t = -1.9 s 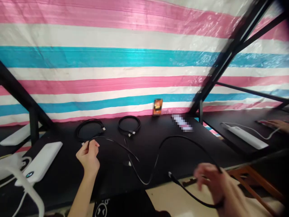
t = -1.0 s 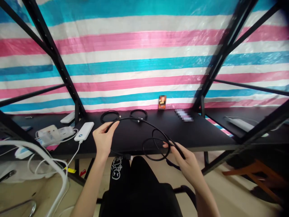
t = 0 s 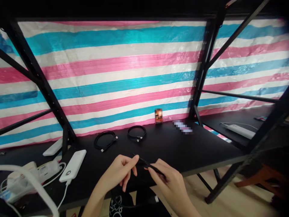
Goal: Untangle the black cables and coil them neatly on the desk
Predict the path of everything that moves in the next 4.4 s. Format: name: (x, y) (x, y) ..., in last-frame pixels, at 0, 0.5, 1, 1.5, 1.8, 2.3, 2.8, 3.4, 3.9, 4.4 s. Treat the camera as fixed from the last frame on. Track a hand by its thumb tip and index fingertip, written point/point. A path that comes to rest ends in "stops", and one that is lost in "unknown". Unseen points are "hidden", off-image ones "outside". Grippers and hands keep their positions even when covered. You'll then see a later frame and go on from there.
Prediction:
black cable: (144, 166) (131, 155) (142, 168) (150, 174) (148, 166) (144, 157) (136, 156) (132, 157) (134, 160) (140, 171)
left hand: (139, 157)/(136, 177) (100, 143)/(103, 153) (48, 158)/(57, 162) (95, 162)/(100, 162) (128, 153)/(132, 157) (119, 139)/(127, 143) (115, 138)/(123, 138) (101, 154)/(111, 167) (112, 146)/(116, 146) (113, 157)/(117, 158)
right hand: (150, 168)/(148, 173) (155, 163)/(152, 169) (226, 151)/(228, 160) unknown

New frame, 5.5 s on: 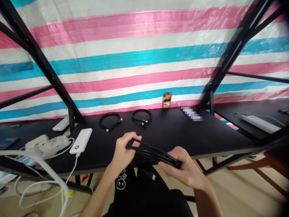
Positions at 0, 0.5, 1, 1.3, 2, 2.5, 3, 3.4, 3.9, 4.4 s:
black cable: (151, 155) (163, 150) (181, 138) (168, 133) (146, 124) (142, 132) (139, 127) (141, 127) (139, 125) (139, 121)
left hand: (141, 138)/(139, 144) (156, 144)/(151, 154) unknown
right hand: (158, 162)/(172, 176) (166, 153)/(162, 151) (219, 142)/(201, 139) (195, 129)/(183, 133) (151, 119)/(153, 117) (143, 123)/(140, 121) (144, 119)/(144, 113) (146, 118)/(144, 116) (143, 118)/(142, 116) (148, 115)/(145, 115)

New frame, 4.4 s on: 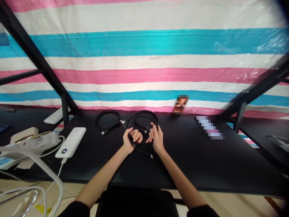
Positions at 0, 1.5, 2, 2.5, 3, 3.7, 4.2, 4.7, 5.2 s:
black cable: (141, 131) (136, 132) (144, 135) (146, 132) (139, 129) (143, 126) (144, 125) (150, 120) (147, 118)
left hand: (133, 127)/(132, 138) (126, 123)/(125, 128) (132, 126)/(128, 134) (136, 128)/(133, 134) (128, 123)/(125, 131) (136, 127)/(136, 131) (135, 122)/(138, 126) (145, 117)/(147, 118) (146, 117)/(149, 118)
right hand: (153, 125)/(150, 124) (145, 130)/(144, 130) (153, 126)/(156, 136) (155, 125)/(158, 134) (147, 128)/(148, 134) (153, 124)/(153, 131) (150, 126)/(151, 126) (162, 120)/(156, 120) (155, 125)/(154, 122)

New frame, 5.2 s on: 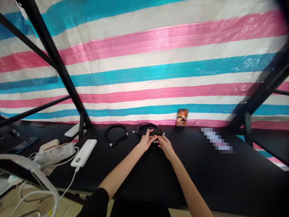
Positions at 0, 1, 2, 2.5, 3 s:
black cable: (116, 134) (114, 143) (135, 181) (140, 190) (145, 203)
left hand: (149, 129)/(152, 130) (126, 146)/(124, 143) (123, 179)/(119, 168) (126, 181)/(125, 164) (110, 187)/(122, 169)
right hand: (157, 136)/(157, 134) (165, 155)/(165, 148) (151, 181)/(151, 172) (156, 182)/(155, 174) (175, 195)/(172, 179)

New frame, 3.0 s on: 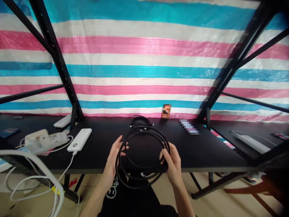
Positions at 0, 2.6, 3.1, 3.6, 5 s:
black cable: (143, 157) hidden (151, 127) (144, 129) (160, 144)

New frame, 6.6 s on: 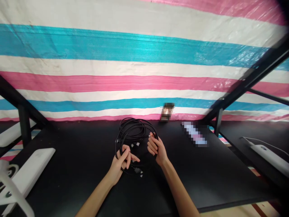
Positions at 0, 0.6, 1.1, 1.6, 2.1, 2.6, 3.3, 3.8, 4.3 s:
black cable: (137, 147) (137, 160) (134, 159) (136, 161) (137, 158) (143, 145) (149, 149) (152, 148) (140, 152)
left hand: (130, 147)/(131, 151) (126, 152)/(120, 163) (127, 148)/(124, 148) (126, 148)/(128, 147) (121, 148)/(120, 143) (133, 155)/(123, 139) (124, 152)/(131, 164) (133, 155)/(135, 153) (128, 150)/(127, 146)
right hand: (151, 136)/(150, 135) (145, 142)/(151, 129) (142, 144)/(147, 151) (142, 146)/(142, 136) (147, 144)/(156, 152) (161, 141)/(167, 150) (168, 142)/(172, 150) (169, 140)/(171, 149) (155, 140)/(161, 147)

